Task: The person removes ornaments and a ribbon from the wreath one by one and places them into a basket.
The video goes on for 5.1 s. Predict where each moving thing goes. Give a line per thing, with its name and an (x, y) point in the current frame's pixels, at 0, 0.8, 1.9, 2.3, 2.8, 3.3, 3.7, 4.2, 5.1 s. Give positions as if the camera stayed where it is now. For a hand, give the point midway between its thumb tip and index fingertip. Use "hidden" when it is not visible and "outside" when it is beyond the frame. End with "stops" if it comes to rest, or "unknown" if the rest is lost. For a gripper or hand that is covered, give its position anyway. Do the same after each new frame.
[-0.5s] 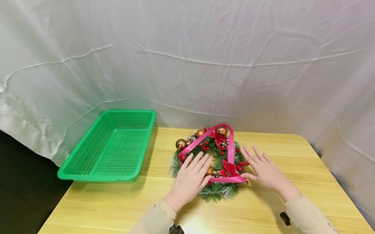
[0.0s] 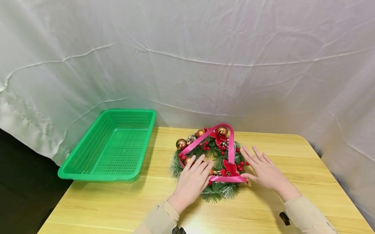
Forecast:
textured gold ball ornament: (210, 171) (209, 171) (207, 170) (193, 155) (162, 145) (139, 143) (123, 142) (120, 148) (122, 172)
left hand: (213, 169) (213, 171) (212, 168) (195, 156) (164, 145) (141, 142) (126, 141) (122, 146) (120, 149)

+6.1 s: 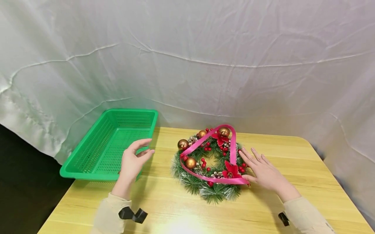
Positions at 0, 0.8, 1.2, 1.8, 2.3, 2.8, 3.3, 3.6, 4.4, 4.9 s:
matte gold ball ornament: (190, 163) (190, 163) (190, 163) (191, 163) (191, 163) (192, 162) (192, 160) (193, 158) (182, 148) (164, 142)
left hand: (154, 146) (182, 152) (189, 156) (194, 158) (196, 162) (196, 162) (196, 160) (196, 158) (185, 147) (167, 142)

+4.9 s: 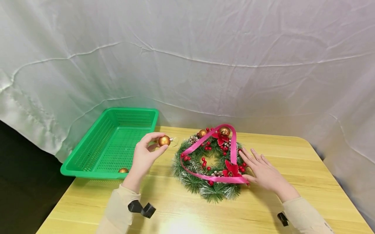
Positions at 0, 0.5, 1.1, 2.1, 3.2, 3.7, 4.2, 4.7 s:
matte gold ball ornament: (164, 141) (149, 142) (130, 140) (144, 144) stops
large shiny bronze ball ornament: (159, 137) (159, 137) (159, 137) (159, 137) (159, 137) (159, 137) (168, 134) (167, 135)
left hand: (168, 141) (153, 141) (133, 139) (118, 142) (164, 139) (171, 138) (169, 135) (166, 135)

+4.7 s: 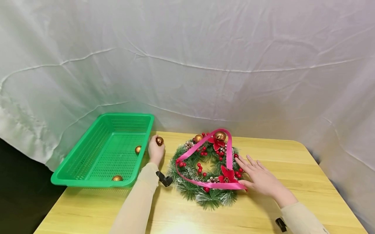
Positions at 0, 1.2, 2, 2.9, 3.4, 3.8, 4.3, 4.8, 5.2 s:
large shiny bronze ball ornament: (159, 141) (171, 124) (141, 130) (124, 136) (120, 148) (119, 154) (120, 156) (122, 166) (122, 166)
left hand: (161, 139) (174, 121) (145, 126) (127, 132) (125, 144) (126, 150) (127, 153) (124, 147) (132, 136)

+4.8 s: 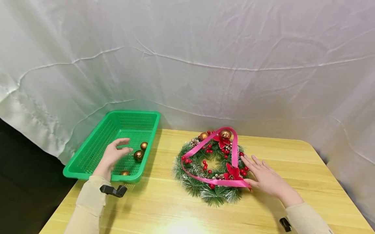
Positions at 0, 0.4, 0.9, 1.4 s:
left hand: (131, 144) (139, 133) (182, 120) (201, 125)

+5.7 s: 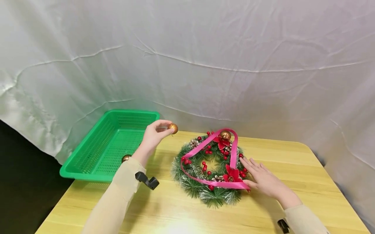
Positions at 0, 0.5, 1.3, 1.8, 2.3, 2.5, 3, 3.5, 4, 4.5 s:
small gold ball ornament: (173, 129) (158, 143) (133, 145) (134, 151) (134, 153) (139, 160) stops
left hand: (173, 126) (158, 140) (135, 142) (136, 148) (136, 151) (134, 150) (134, 148) (140, 143) (163, 136) (188, 134)

